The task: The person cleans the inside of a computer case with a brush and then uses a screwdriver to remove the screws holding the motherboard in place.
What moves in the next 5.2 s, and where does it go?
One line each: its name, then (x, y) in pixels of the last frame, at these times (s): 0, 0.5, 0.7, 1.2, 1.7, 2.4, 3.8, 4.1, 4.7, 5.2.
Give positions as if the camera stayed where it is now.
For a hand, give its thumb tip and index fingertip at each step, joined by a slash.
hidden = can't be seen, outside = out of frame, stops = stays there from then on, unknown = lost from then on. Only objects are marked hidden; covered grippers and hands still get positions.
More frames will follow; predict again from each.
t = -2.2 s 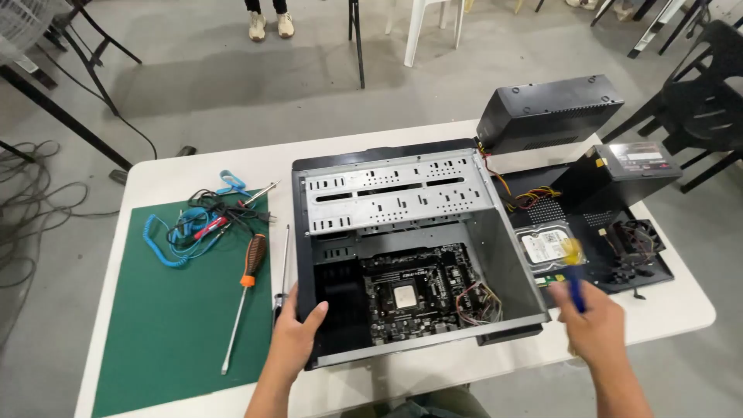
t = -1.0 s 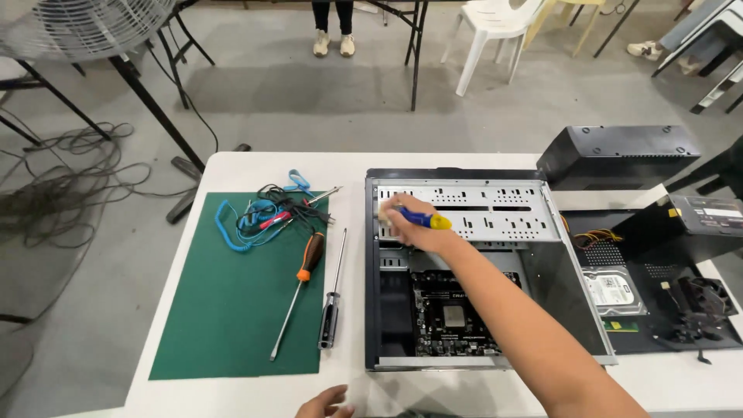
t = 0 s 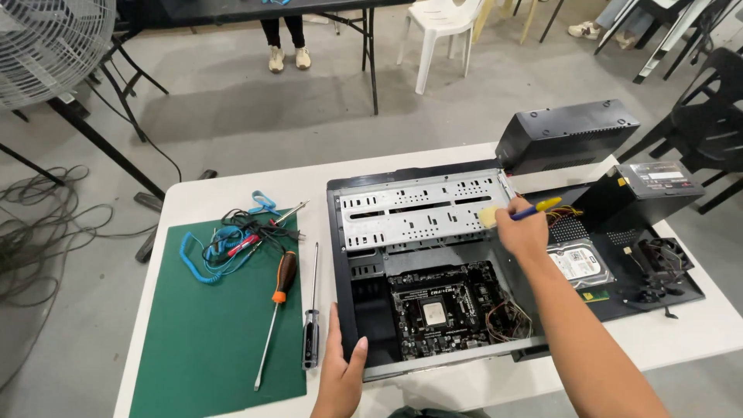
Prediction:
blue and yellow paintbrush: (520, 212) (411, 224) (384, 194) (385, 205) (483, 209) (474, 172) (451, 204) (488, 196) (526, 185) (528, 184)
right hand: (502, 213)/(508, 223) (397, 222)/(401, 230) (364, 197)/(364, 189) (352, 224)/(356, 229) (452, 226)/(452, 228) (459, 177)/(461, 174) (429, 232)/(422, 232) (466, 222)/(462, 226) (511, 207)/(512, 207) (509, 201)/(515, 200)

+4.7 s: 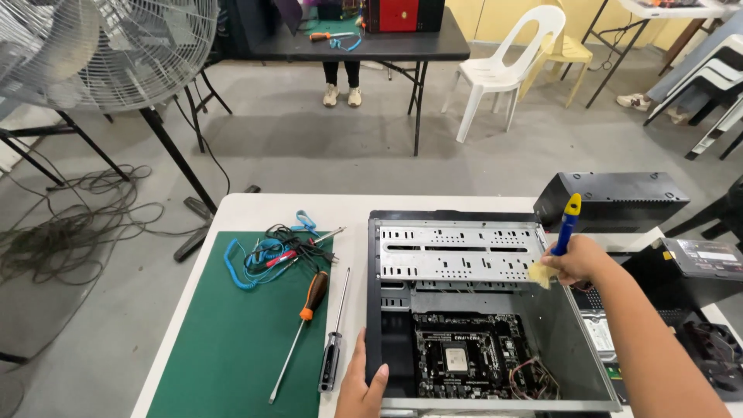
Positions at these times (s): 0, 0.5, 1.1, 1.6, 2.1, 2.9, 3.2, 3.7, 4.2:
blue and yellow paintbrush: (561, 242) (563, 241) (566, 246) (552, 250) (458, 262) (531, 232) (587, 249) outside outside
left hand: (385, 362)/(362, 328) (384, 362)/(362, 329) (384, 363)/(361, 330) (382, 363)/(361, 329) (384, 361)/(361, 330) (384, 364)/(360, 332) (382, 363)/(357, 331) (379, 355)/(352, 328) outside/(364, 383)
right hand: (543, 261)/(545, 262) (542, 255)/(548, 255) (543, 262)/(552, 266) (532, 269)/(537, 273) (443, 278)/(452, 283) (525, 218)/(519, 231) (581, 239)/(573, 258) outside outside

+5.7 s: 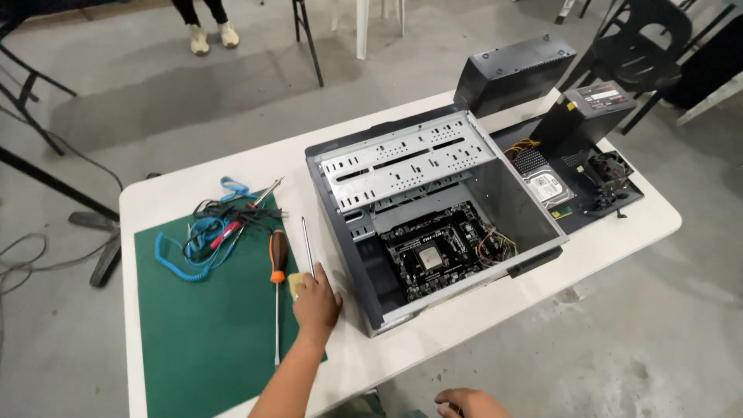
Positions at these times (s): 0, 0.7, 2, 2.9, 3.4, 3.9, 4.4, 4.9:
blue and yellow paintbrush: (305, 304) (303, 321) stops
screwdriver with clear black handle: (312, 267) (332, 279) (419, 190) (418, 189) (405, 188) (406, 190) (411, 185) (412, 186)
left hand: (336, 294)/(316, 263) (347, 280)/(297, 252) (370, 232)/(373, 245) (362, 220)/(366, 234) (362, 228)/(362, 237) (362, 226)/(360, 229) (358, 265)/(362, 257) (386, 229)/(387, 238)
right hand: (436, 405)/(436, 400) (417, 372)/(413, 308) (418, 173)/(427, 164) (420, 168)/(429, 159) (408, 175)/(401, 154) (422, 158)/(397, 170) (428, 157)/(402, 154) (425, 164)/(407, 157)

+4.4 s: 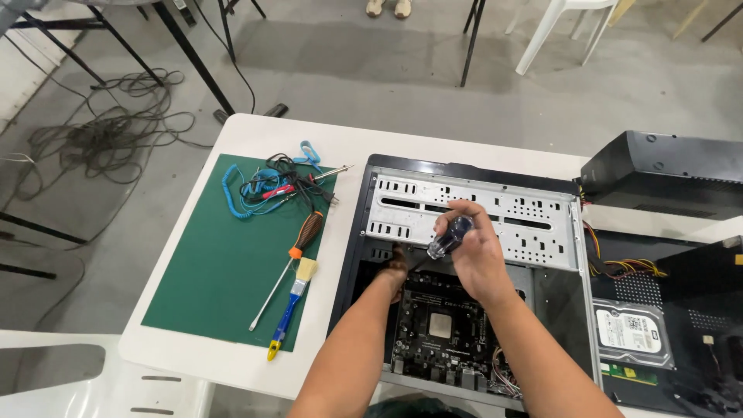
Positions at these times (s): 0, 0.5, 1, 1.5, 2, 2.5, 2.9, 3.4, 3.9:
screwdriver with clear black handle: (435, 250) (436, 250) (436, 253) (432, 254) (438, 246) (480, 243) (427, 313) (430, 312) (433, 314)
left hand: (381, 279)/(391, 273) (415, 265)/(414, 273) (409, 251)/(411, 264) (408, 259)/(403, 262) (408, 266)/(398, 260) (396, 267)/(397, 258) (397, 408)/outside (375, 355)/(385, 363) (385, 348)/(395, 351)
right hand: (471, 230)/(451, 209) (465, 234)/(455, 215) (438, 246)/(448, 221) (444, 251)/(447, 229) (473, 232)/(449, 213) (574, 216)/(538, 201) (452, 268)/(447, 286) (439, 292)/(436, 311) (435, 301)/(433, 322)

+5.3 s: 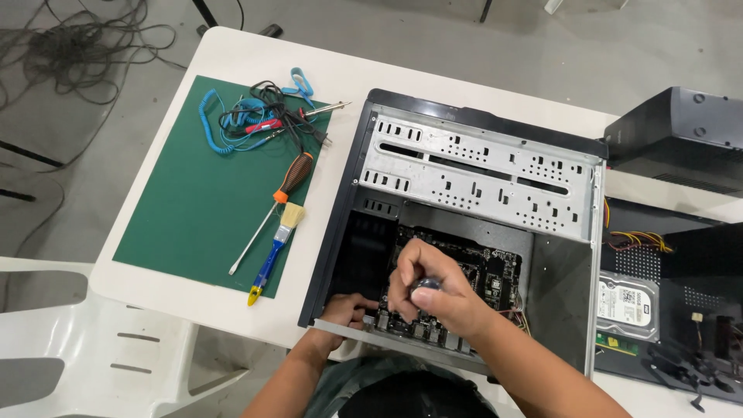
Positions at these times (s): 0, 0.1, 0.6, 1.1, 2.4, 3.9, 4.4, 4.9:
screwdriver with clear black handle: (416, 291) (414, 294) (405, 318) (405, 294) (406, 313) (414, 305) (401, 313) (404, 291)
left hand: (364, 298)/(377, 305) (367, 300)/(378, 305) (363, 305)/(369, 308) (374, 304)/(366, 306) (365, 300)/(379, 306) (374, 309)/(376, 317) (372, 307)/(377, 310) (378, 307)/(382, 309)
right hand: (410, 293)/(410, 285) (406, 297)/(411, 284) (418, 323)/(390, 318) (410, 311)/(400, 284) (412, 348)/(420, 321) (402, 315)/(440, 306) (440, 333)/(405, 338) (427, 290)/(431, 279)

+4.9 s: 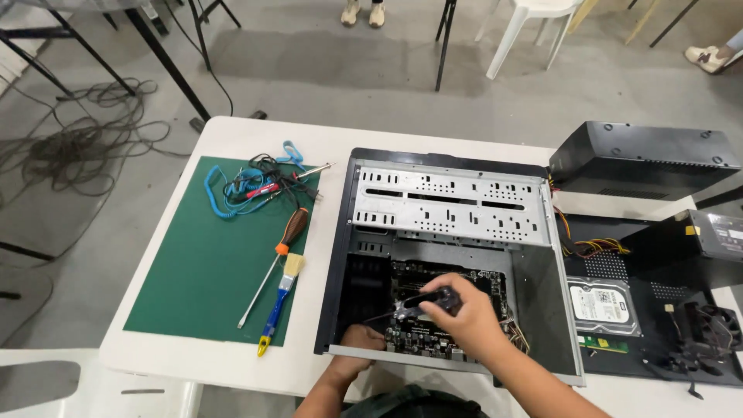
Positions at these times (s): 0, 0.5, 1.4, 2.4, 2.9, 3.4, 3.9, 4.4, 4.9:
screwdriver with clear black handle: (404, 309) (440, 292) (438, 313) (399, 343) (386, 345) (405, 335) (409, 332) (402, 341) (408, 329)
left hand: (383, 343)/(387, 345) (391, 342)/(384, 346) (387, 346)/(386, 347) (382, 345)/(388, 342) (384, 345)/(385, 350) (376, 352)/(386, 347) (380, 349)/(387, 347) (380, 348)/(385, 350) (383, 340)/(379, 360)
right hand: (424, 305)/(426, 295) (471, 279)/(469, 279) (456, 298)/(461, 295) (389, 354)/(424, 351) (397, 373)/(405, 350) (388, 374)/(428, 330) (410, 353)/(428, 333) (417, 358)/(411, 358) (403, 339)/(434, 327)

